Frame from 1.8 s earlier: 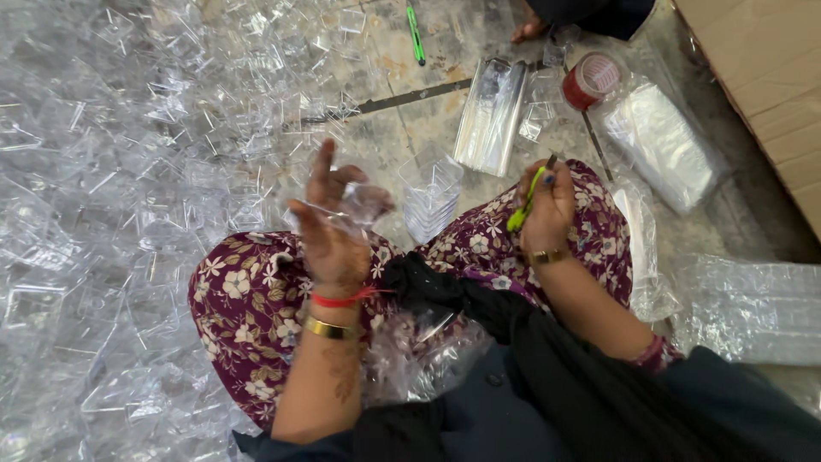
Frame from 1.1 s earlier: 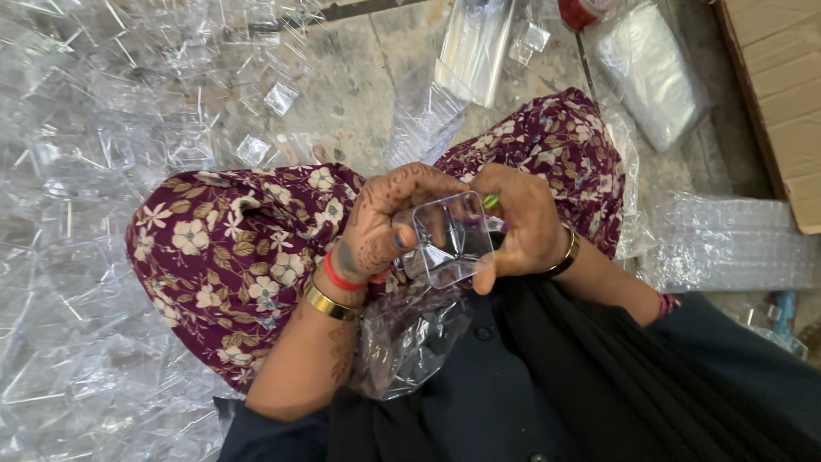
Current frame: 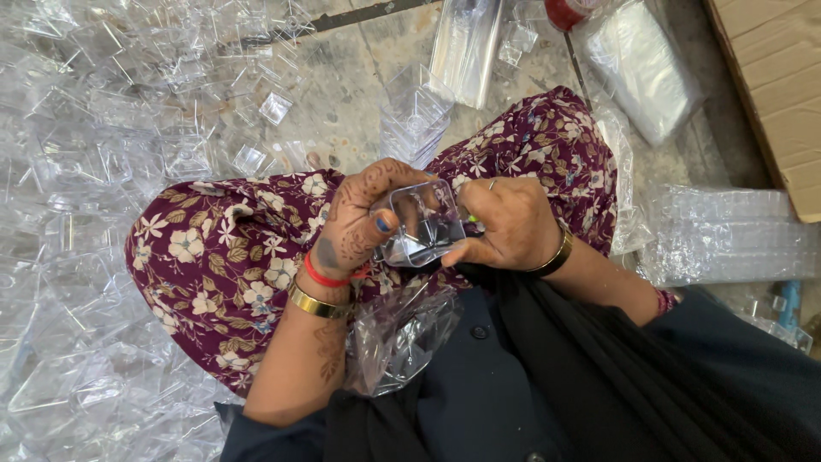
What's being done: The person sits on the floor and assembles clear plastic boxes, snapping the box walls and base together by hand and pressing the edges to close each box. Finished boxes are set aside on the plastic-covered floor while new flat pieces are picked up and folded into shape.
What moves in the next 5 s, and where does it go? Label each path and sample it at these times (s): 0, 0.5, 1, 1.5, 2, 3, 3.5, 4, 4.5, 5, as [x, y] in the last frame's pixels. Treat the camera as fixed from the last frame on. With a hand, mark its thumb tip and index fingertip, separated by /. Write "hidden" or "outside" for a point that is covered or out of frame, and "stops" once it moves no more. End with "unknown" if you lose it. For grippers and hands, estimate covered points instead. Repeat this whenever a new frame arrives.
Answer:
clear plastic square cup: [421, 223] [427, 213] [434, 219] [439, 209] [429, 209] [427, 200] [437, 197] [436, 201] [435, 200] [429, 197]
yellow-green utility knife: [472, 219] [487, 208] [481, 210] [494, 212] [479, 188] [477, 227] [491, 199] [483, 190] [485, 191] [476, 201]
left hand: [387, 222]/[430, 182] [423, 266]/[411, 163] [448, 266]/[426, 182] [421, 240]/[405, 178] [445, 263]/[400, 211] [426, 242]/[383, 176] [434, 237]/[425, 148] [454, 251]/[424, 158] [441, 251]/[417, 153] [448, 241]/[409, 154]
right hand: [443, 265]/[477, 212] [464, 278]/[483, 208] [445, 267]/[476, 204] [465, 241]/[482, 212] [455, 263]/[471, 181] [449, 243]/[476, 221] [465, 250]/[480, 193] [456, 253]/[484, 186] [458, 256]/[479, 190] [449, 241]/[478, 197]

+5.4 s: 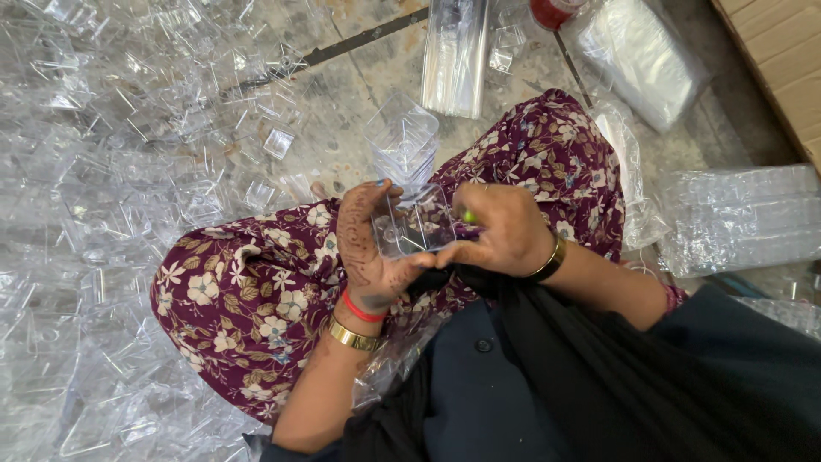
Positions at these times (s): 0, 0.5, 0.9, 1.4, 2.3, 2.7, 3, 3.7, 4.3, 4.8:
clear plastic square cup: [414, 222] [423, 213] [421, 214] [411, 218] [420, 226] [424, 229] [424, 233] [417, 224] [380, 206] [399, 215]
yellow-green utility knife: [468, 217] [472, 232] [485, 242] [491, 238] [461, 210] [462, 203] [462, 210] [460, 221] [463, 225] [472, 229]
left hand: [433, 266]/[385, 184] [431, 253]/[397, 185] [423, 242]/[399, 181] [404, 244]/[391, 179] [445, 271]/[391, 190] [455, 281]/[395, 195] [459, 280]/[398, 201] [459, 260]/[385, 198] [300, 194]/[351, 156] [396, 245]/[358, 171]
right hand: [439, 263]/[469, 216] [441, 252]/[470, 231] [443, 246]/[436, 225] [444, 241]/[438, 223] [442, 275]/[450, 194] [441, 270]/[459, 189] [444, 272]/[461, 199] [437, 247]/[460, 212] [429, 241]/[446, 215] [445, 222]/[437, 203]

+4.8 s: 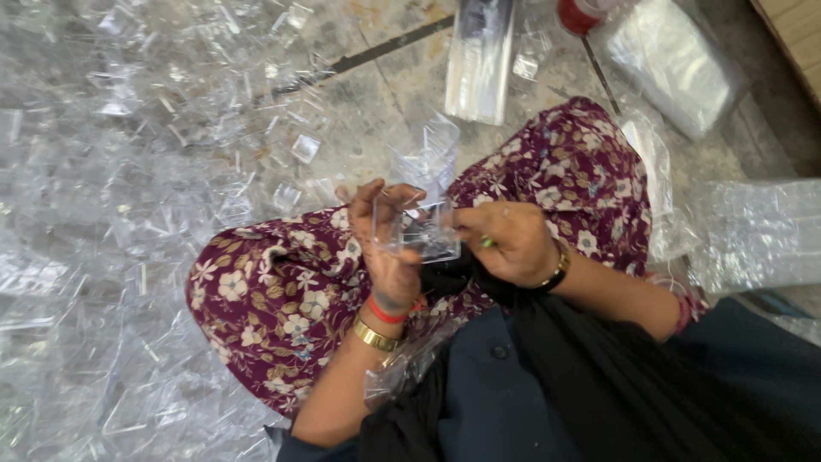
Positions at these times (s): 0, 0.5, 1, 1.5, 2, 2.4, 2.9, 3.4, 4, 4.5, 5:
clear plastic square cup: [416, 227] [442, 117] hidden hidden hidden hidden hidden hidden hidden hidden hidden
yellow-green utility knife: [488, 241] [503, 67] [485, 85] [470, 101] [456, 115] stops
stack of clear plastic cups: [426, 157] [453, 155] [484, 68] [445, 49] [474, 64] [528, 59] [538, 100] [536, 131] [517, 137] [540, 127] [547, 131]
left hand: [411, 258]/[377, 184] [475, 134]/[405, 87] [514, 79]/[448, 12] [479, 70]/outside [498, 106]/[439, 23] [487, 130]/[452, 101] [473, 170]/[448, 127] [508, 244]/[488, 182] [476, 214]/[492, 190] [522, 206]/[513, 186] [542, 187]/[535, 148]
right hand: [461, 234]/[453, 216] [476, 80]/[495, 43] [464, 75]/[460, 38] [438, 74]/[436, 26] [477, 77]/[497, 11] [562, 10]/outside [625, 34]/[641, 22] [575, 43]/outside [555, 46]/[558, 13] [565, 65]/[577, 6] [579, 86]/[575, 13]

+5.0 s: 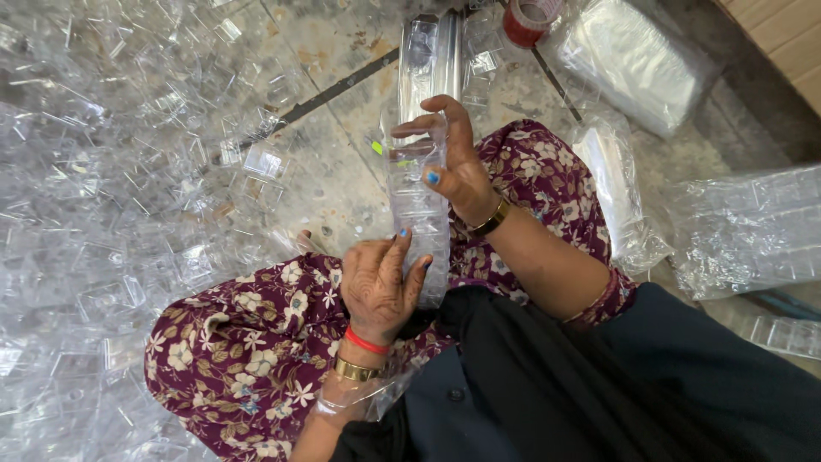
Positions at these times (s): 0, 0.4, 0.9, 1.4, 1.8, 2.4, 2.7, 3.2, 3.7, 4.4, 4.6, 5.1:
stack of clear plastic cups: [419, 208] [420, 249] [459, 289] [151, 350] [140, 377] [179, 425] [428, 339] [441, 354] [423, 383] [427, 267] [455, 257] [424, 238]
clear plastic sleeve bag: [369, 393] [369, 393] [369, 393] [369, 393] [326, 448] [511, 135] [443, 177] [439, 225] [390, 233] [482, 149] [463, 149] [532, 110]
left hand: [426, 256]/[407, 227] [430, 290]/[405, 271] [453, 345]/[434, 284] [329, 344]/[329, 317] [278, 386]/[262, 347] [316, 400]/[283, 356] [399, 367]/[369, 305] [400, 333]/[395, 294] [399, 355]/[377, 304] [415, 346]/[384, 288] [426, 342]/[388, 286] [426, 306]/[398, 259]
right hand: [428, 173]/[427, 102] [431, 239]/[428, 156] [460, 354]/[512, 250] [382, 375]/[369, 357] [341, 446]/[318, 448] [543, 173]/[557, 153] [476, 235]/[462, 232] [482, 251]/[470, 233] [421, 273]/[413, 262] [548, 139]/[552, 132] [521, 145]/[524, 131] [419, 328]/[401, 329]

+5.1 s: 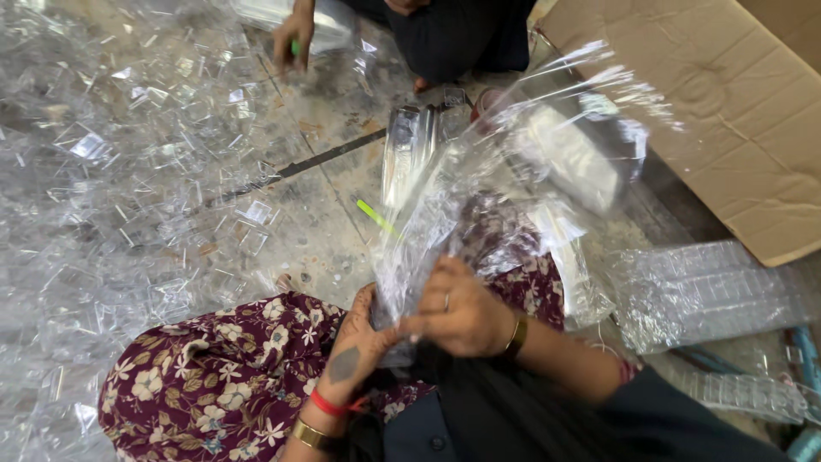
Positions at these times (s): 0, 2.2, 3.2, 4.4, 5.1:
yellow-green utility knife: [378, 219] [378, 219] [378, 219] [351, 144] [321, 141]
clear plastic sleeve bag: [500, 173] [339, 234] stops
clear plastic square cup: hidden hidden hidden [229, 179] [271, 140]
right hand: [411, 331]/[397, 328] [410, 378]/[396, 368] [388, 168]/[383, 164] [359, 158]/[357, 153] [316, 164]/[310, 164]

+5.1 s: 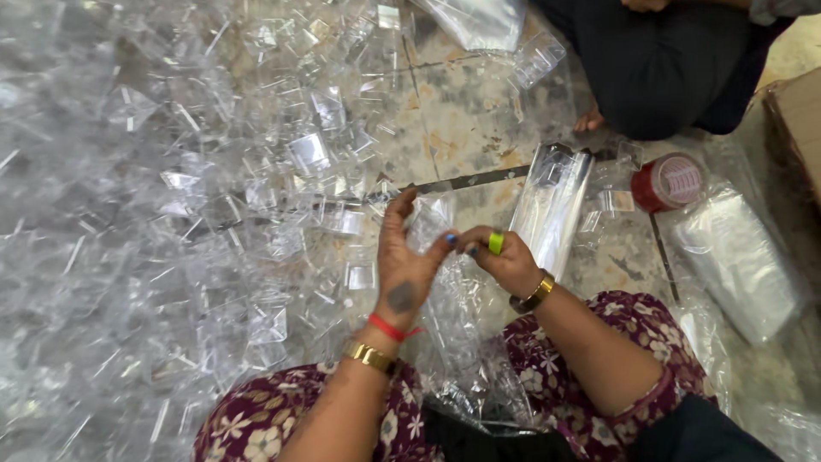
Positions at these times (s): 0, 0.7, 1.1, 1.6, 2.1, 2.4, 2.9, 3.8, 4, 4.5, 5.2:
yellow-green utility knife: [495, 243] [488, 242] [486, 262] [486, 259] [477, 283] [498, 258] [497, 274] [481, 257] [481, 262] [478, 260] [491, 263]
clear plastic square cup: [432, 221] [451, 238] [458, 271] [466, 268] [455, 263] [451, 266] [456, 251] stops
left hand: [451, 233]/[410, 190] [455, 263]/[433, 202] [488, 312]/[449, 231] [505, 299]/[460, 232] [497, 290]/[448, 227] [418, 233]/[450, 239] [453, 254]/[447, 224] [477, 274]/[450, 225] [477, 265]/[443, 221] [471, 255]/[436, 218] [428, 231]/[443, 222]
right hand: [467, 247]/[457, 243] [497, 245]/[481, 227] [489, 316]/[480, 261] [479, 309]/[483, 255] [472, 295]/[483, 286] [483, 289]/[488, 250] [482, 297]/[481, 255] [470, 303]/[485, 256] [468, 293]/[480, 266] [463, 283]/[477, 256] [481, 282]/[487, 269]

